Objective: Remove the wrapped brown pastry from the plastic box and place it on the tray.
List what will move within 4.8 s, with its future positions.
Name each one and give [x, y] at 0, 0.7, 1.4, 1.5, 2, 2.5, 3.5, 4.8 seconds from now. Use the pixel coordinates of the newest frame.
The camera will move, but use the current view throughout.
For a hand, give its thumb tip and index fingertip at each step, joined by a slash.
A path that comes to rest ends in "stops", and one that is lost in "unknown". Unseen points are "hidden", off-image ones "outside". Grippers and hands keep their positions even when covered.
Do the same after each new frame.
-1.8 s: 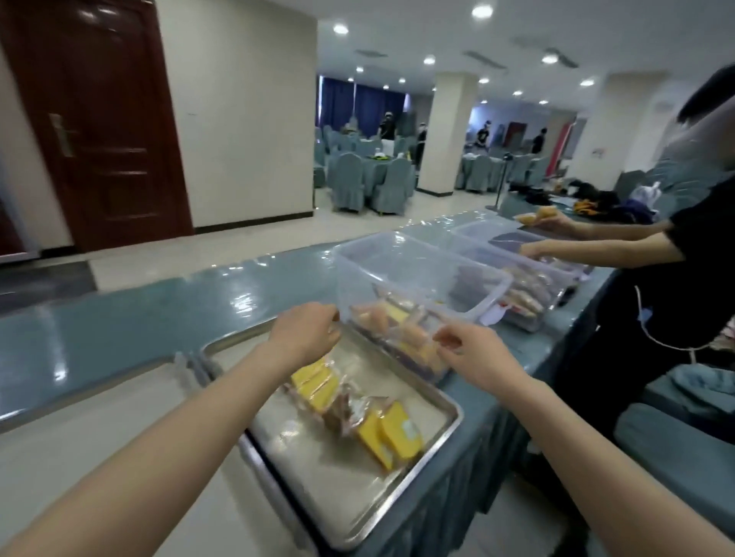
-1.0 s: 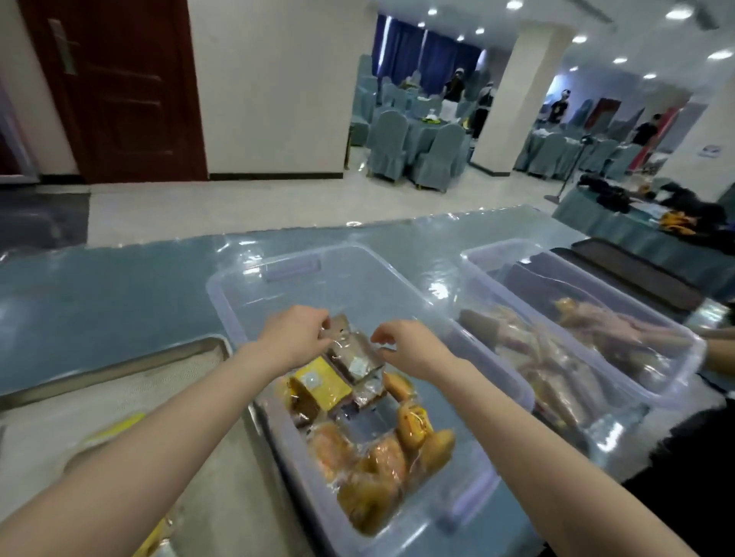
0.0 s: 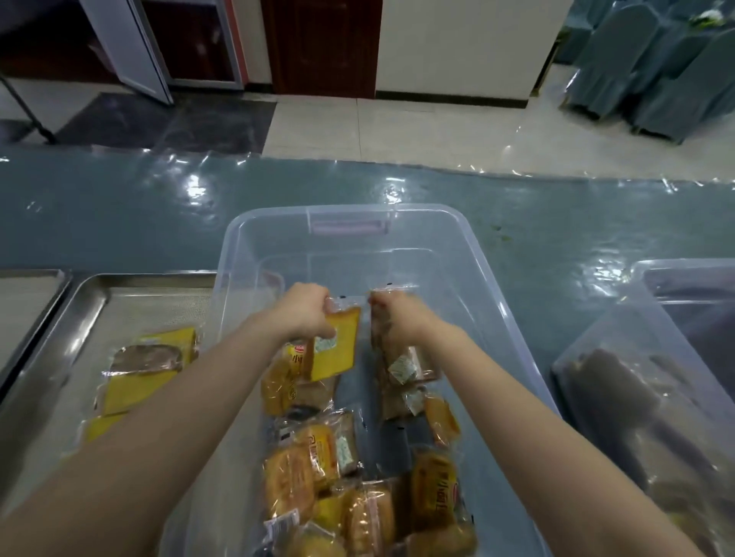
wrapped brown pastry: [404, 354] [346, 327] [331, 300] [336, 283] hidden hidden hidden hidden
wrapped brown pastry: [388, 319] [388, 319] [366, 318] [360, 316] [155, 293] [116, 392] stops
wrapped brown pastry: [401, 397] [401, 397] [401, 397] [401, 397] [401, 397] [401, 397] [401, 397] [321, 302]
left hand: [335, 332]/[327, 310] [367, 322]/[347, 274] [334, 292]/[315, 265] [353, 281]/[332, 250] [143, 280]/[119, 217] [102, 385]/[66, 335] [320, 275]/[329, 271] [309, 295]/[303, 280]
right hand: [380, 336]/[370, 304] [362, 307]/[370, 282] [382, 312]/[380, 291] [367, 306]/[370, 274] [129, 271]/[141, 200] [116, 370]/[118, 332] [379, 348]/[371, 331] [332, 348]/[349, 334]

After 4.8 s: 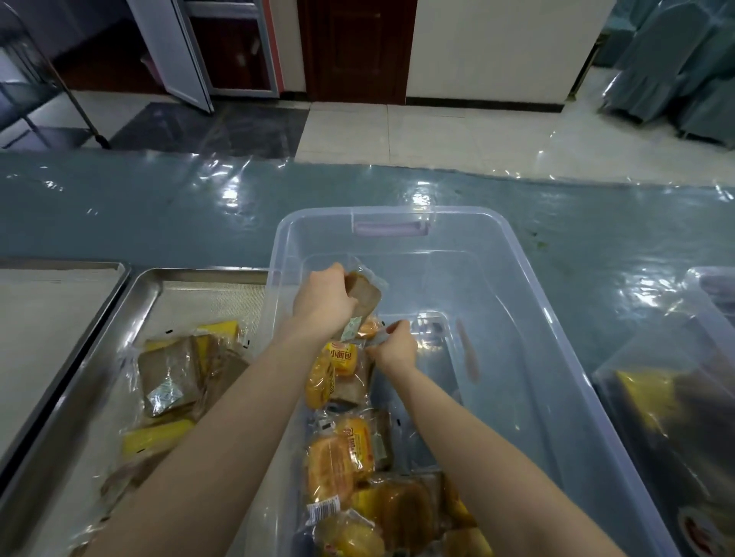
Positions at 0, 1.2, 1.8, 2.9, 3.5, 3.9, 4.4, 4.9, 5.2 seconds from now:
wrapped brown pastry: [358, 301] [369, 304] [362, 277] [152, 368] hidden hidden hidden hidden hidden
wrapped brown pastry: [350, 380] [356, 327] [360, 304] [147, 372] hidden hidden hidden hidden hidden
wrapped brown pastry: [377, 438] [377, 438] [410, 361] [82, 399] [141, 417] stops
small bun in yellow wrapper: [449, 417] [449, 417] [449, 417] [449, 417] [449, 417] [449, 417] [428, 401] [352, 271] [350, 266]
wrapped orange bun: [319, 382] [319, 382] [319, 382] [319, 382] [319, 382] [319, 382] [319, 382] [319, 382] [344, 322]
left hand: [351, 293]/[345, 278] [380, 318]/[358, 283] [379, 284]/[349, 262] [52, 340]/[85, 344] [94, 365]/[87, 334] [296, 300]/[302, 297] [379, 311]/[381, 304] [366, 276]/[350, 260] [356, 270]/[343, 253]
right hand: [368, 346]/[385, 333] [397, 346]/[404, 328] [431, 341]/[421, 336] [87, 364]/[140, 320] [138, 358]/[161, 326] [390, 353]/[388, 341] [433, 400]/[422, 378] [370, 312]/[382, 278] [354, 332]/[358, 318]

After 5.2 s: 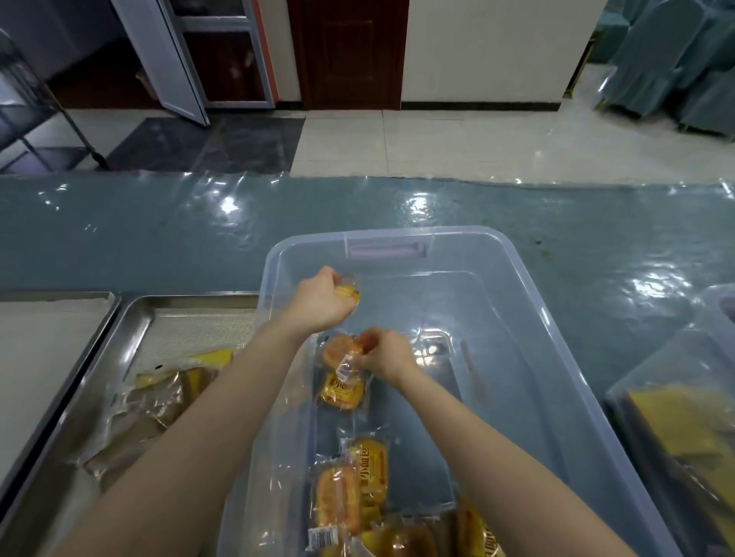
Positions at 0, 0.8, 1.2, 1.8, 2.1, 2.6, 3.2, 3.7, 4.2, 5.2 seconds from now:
small bun in yellow wrapper: [346, 295] [355, 317] [350, 305] [352, 299] [360, 300] [242, 278] outside outside outside hidden
wrapped orange bun: [341, 354] [348, 351] [341, 329] [344, 325] [350, 328] [115, 383] hidden outside outside outside
wrapped orange bun: [375, 355] [375, 355] [367, 359] [384, 363] [394, 365] [336, 321] outside outside outside outside
small bun in yellow wrapper: [342, 390] [342, 390] [342, 390] [333, 382] [387, 357] [321, 285] outside outside outside hidden
left hand: [353, 298]/[338, 279] [372, 350]/[368, 303] [359, 334]/[353, 285] [364, 328]/[357, 279] [370, 320]/[360, 277] [276, 298]/[269, 242] outside outside outside outside
right hand: [353, 360]/[357, 344] [380, 319]/[382, 304] [366, 376]/[371, 345] [331, 411]/[329, 362] [380, 379]/[388, 339] [294, 326]/[320, 258] outside outside outside outside

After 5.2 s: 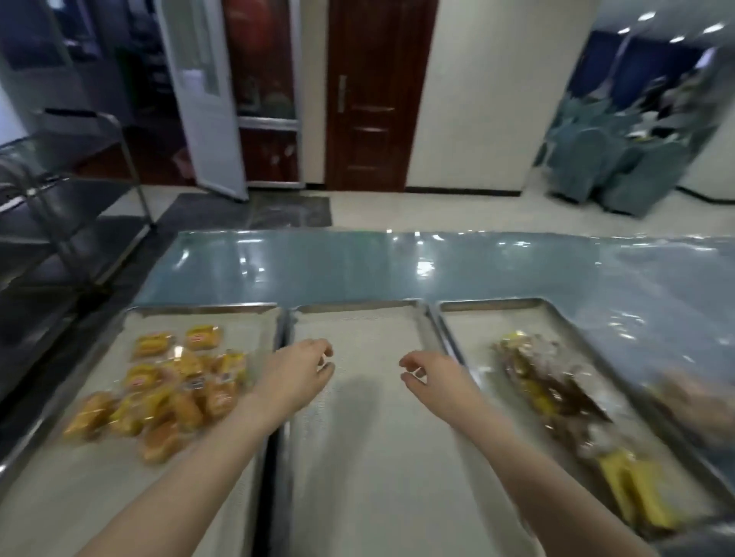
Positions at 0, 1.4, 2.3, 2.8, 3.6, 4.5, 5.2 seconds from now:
small bun in yellow wrapper: hidden outside [706, 340] [719, 304] [704, 284] outside [701, 271]
wrapped orange bun: outside outside outside [710, 327] [685, 312] [713, 291] [679, 294]
wrapped orange bun: [692, 382] [692, 382] [692, 382] [692, 382] [711, 360] [727, 296] [694, 300]
left hand: [333, 357]/[331, 348] outside [701, 347]/[676, 333] [706, 295]/[667, 304] [698, 300]/[653, 282] outside/[678, 266] [700, 311]/[653, 265]
right hand: [404, 374]/[399, 365] outside [728, 366]/[693, 343] [716, 326]/[702, 324] [717, 368]/[685, 346] [717, 277]/[700, 284] [691, 388]/[657, 368]

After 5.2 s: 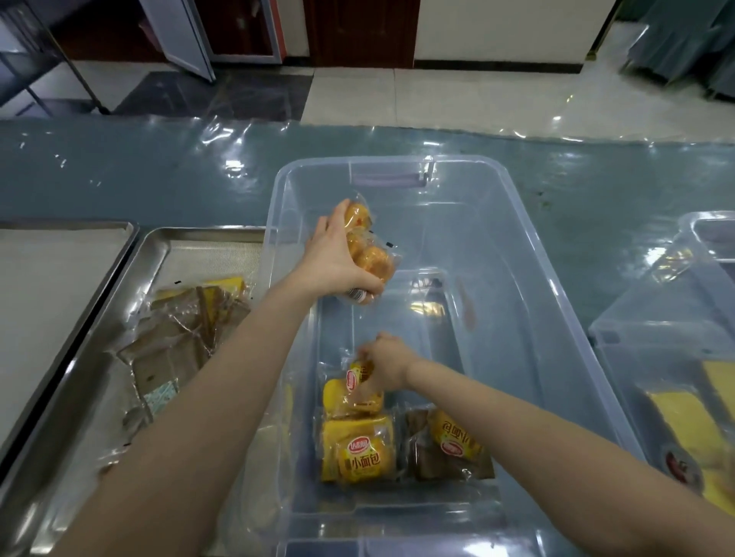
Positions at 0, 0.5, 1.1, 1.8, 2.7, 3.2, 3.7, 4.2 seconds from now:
small bun in yellow wrapper: [356, 216] [355, 215] [351, 210] [349, 202] outside outside outside outside
wrapped orange bun: [359, 253] [359, 247] [360, 244] [360, 234] outside outside outside outside
wrapped orange bun: [374, 265] [375, 260] [378, 260] [378, 251] outside outside outside outside
small bun in yellow wrapper: [359, 380] [404, 445] [395, 462] [447, 323] outside outside outside outside
small bun in yellow wrapper: [363, 454] [363, 454] [353, 445] [428, 294] outside outside outside outside
left hand: [383, 285]/[348, 195] [386, 281]/[345, 191] [389, 285]/[349, 188] [397, 273]/[345, 180] outside outside outside outside
right hand: [348, 395]/[358, 353] [399, 455]/[332, 391] [374, 476]/[340, 422] [410, 308]/[422, 265] outside outside outside outside

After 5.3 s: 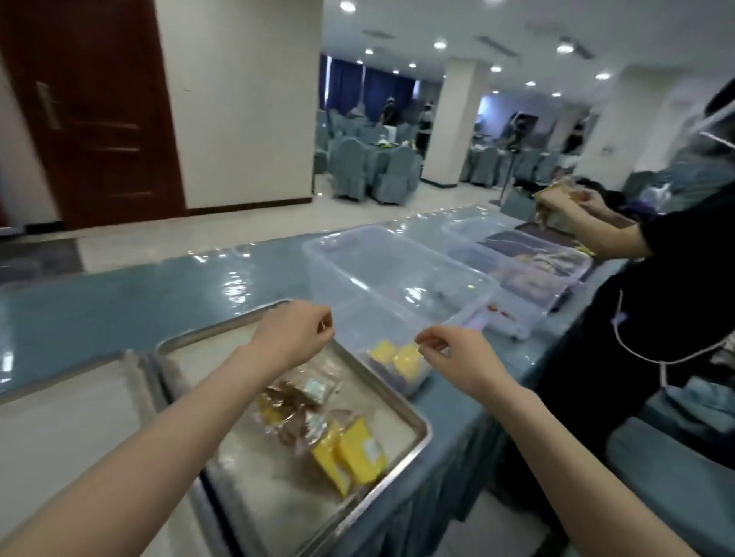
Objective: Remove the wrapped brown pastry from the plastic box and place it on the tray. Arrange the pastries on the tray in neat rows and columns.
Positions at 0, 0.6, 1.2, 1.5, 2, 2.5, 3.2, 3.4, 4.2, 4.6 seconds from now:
wrapped yellow cake slices: [396, 357] [396, 357] [396, 357] [396, 357] [404, 363] [366, 280] [386, 237] [377, 233] [307, 354] [353, 353]
stack of wrapped brown pastries: [434, 351] [434, 351] [434, 351] [433, 349] [419, 329] [394, 278] [401, 248] [393, 246] [338, 369] [375, 357]
left hand: [332, 324]/[328, 325] [413, 277]/[412, 279] [406, 324]/[393, 315] [406, 345]/[377, 325] [407, 352]/[383, 342] [366, 276]/[348, 277] [383, 236]/[379, 230] [393, 231]/[356, 222] [332, 354]/[271, 348] [327, 335]/[292, 322]
right hand: [424, 352]/[415, 347] [450, 283]/[442, 281] [420, 331]/[413, 331] [432, 338]/[428, 341] [417, 325]/[408, 324] [392, 258]/[385, 260] [402, 221]/[395, 227] [385, 213]/[378, 219] [324, 341]/[310, 330] [327, 319]/[312, 313]

